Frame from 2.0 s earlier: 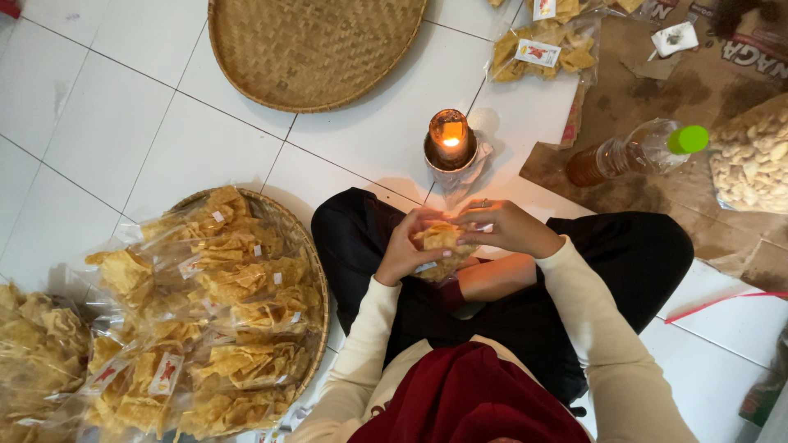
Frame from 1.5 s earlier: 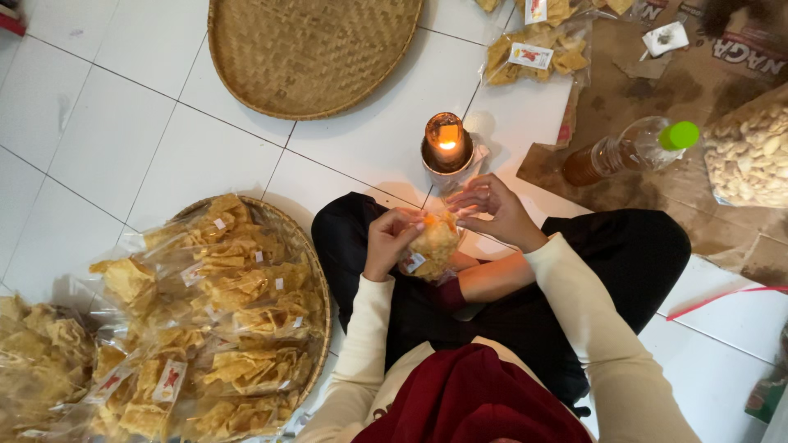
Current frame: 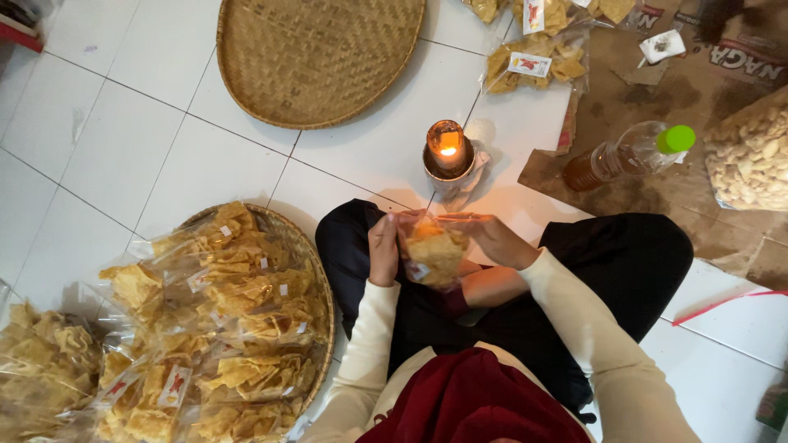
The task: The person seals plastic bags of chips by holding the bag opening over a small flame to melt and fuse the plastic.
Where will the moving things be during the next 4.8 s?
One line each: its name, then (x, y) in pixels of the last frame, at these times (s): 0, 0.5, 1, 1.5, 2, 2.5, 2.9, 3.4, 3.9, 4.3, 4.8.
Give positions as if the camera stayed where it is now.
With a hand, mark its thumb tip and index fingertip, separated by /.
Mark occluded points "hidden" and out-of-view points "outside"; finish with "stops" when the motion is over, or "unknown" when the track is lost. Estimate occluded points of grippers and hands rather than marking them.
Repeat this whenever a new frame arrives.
clear plastic bag of chips: (435, 251) (452, 247) (451, 248) (452, 246) (446, 243) (451, 246) (450, 244) (451, 230) (459, 212) stops
left hand: (394, 214)/(418, 214) (417, 215)/(441, 214) (418, 222)/(426, 214) (414, 233)/(425, 227) (410, 221)/(416, 223) (452, 218)/(447, 206) (447, 216)/(445, 208) (445, 184)/(442, 181) (448, 160)/(440, 158) stops
right hand: (466, 219)/(438, 223) (488, 199)/(454, 217) (481, 216)/(464, 212) (490, 222)/(476, 218) (481, 218)/(469, 215) (480, 221)/(468, 218) (481, 222)/(472, 208) (460, 190)/(458, 181) (469, 164)/(471, 157) stops

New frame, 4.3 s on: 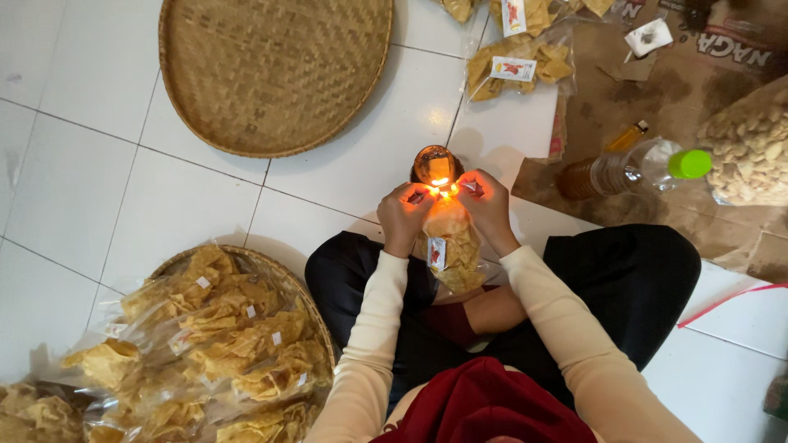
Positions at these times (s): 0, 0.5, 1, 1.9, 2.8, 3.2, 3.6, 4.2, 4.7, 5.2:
clear plastic bag of chips: (453, 245) (452, 248) (458, 260) (452, 264) (453, 259) (453, 260) (457, 262) (457, 263) (451, 258) (452, 257)
left hand: (431, 196)/(425, 192) (432, 198)/(426, 195) (448, 216)/(441, 213) (444, 218)/(437, 217) (435, 209)/(426, 207) (434, 211)/(426, 208) (445, 214)/(438, 211) (447, 216)/(435, 214) (434, 203)/(426, 201) (432, 204)/(424, 203)
right hand: (460, 190)/(461, 185) (458, 195)/(461, 189) (472, 220)/(456, 205) (464, 218)/(462, 213) (451, 203)/(452, 201) (454, 203)/(456, 199) (463, 215)/(457, 205) (464, 217)/(466, 208) (455, 198)/(456, 198) (453, 198)/(455, 197)

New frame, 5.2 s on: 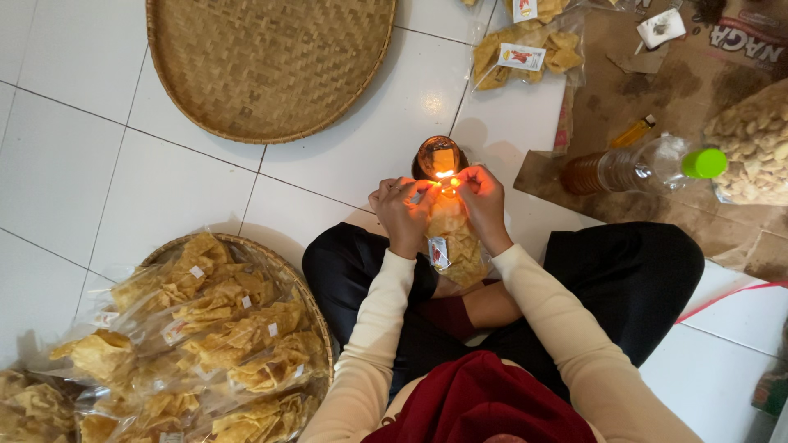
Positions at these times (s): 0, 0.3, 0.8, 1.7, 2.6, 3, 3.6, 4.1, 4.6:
clear plastic bag of chips: (456, 244) (454, 243) (454, 245) (456, 252) (464, 260) (460, 241) (465, 226) stops
left hand: (436, 189)/(428, 188) (435, 190)/(427, 191) (431, 194)/(424, 196) (435, 202)/(428, 205) (446, 211)/(438, 211) (436, 192)/(429, 191) (424, 188)/(422, 187) stops
right hand: (458, 182)/(460, 181) (456, 183)/(461, 183) (455, 184)/(457, 184) (454, 202)/(451, 189) (471, 203)/(472, 193) (465, 180)/(461, 180) (463, 165)/(460, 167) stops

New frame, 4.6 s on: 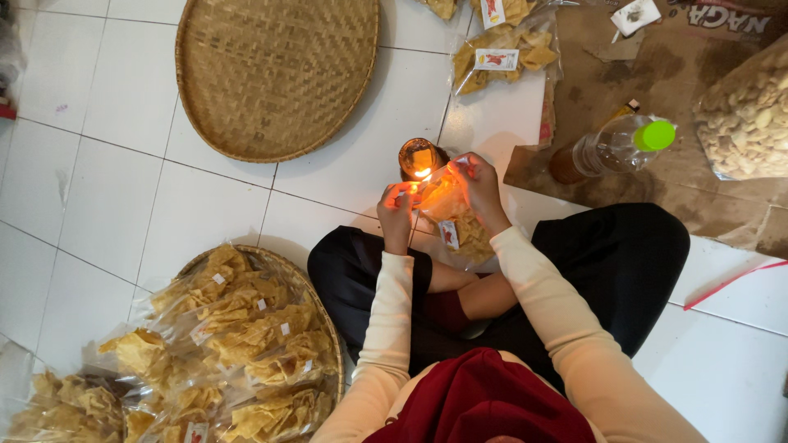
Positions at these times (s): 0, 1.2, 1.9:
left hand: (411, 190)/(413, 185) (439, 199)/(436, 196) (431, 199)/(429, 196)
right hand: (452, 164)/(451, 166) (451, 191)/(450, 182) (456, 184)/(459, 168)

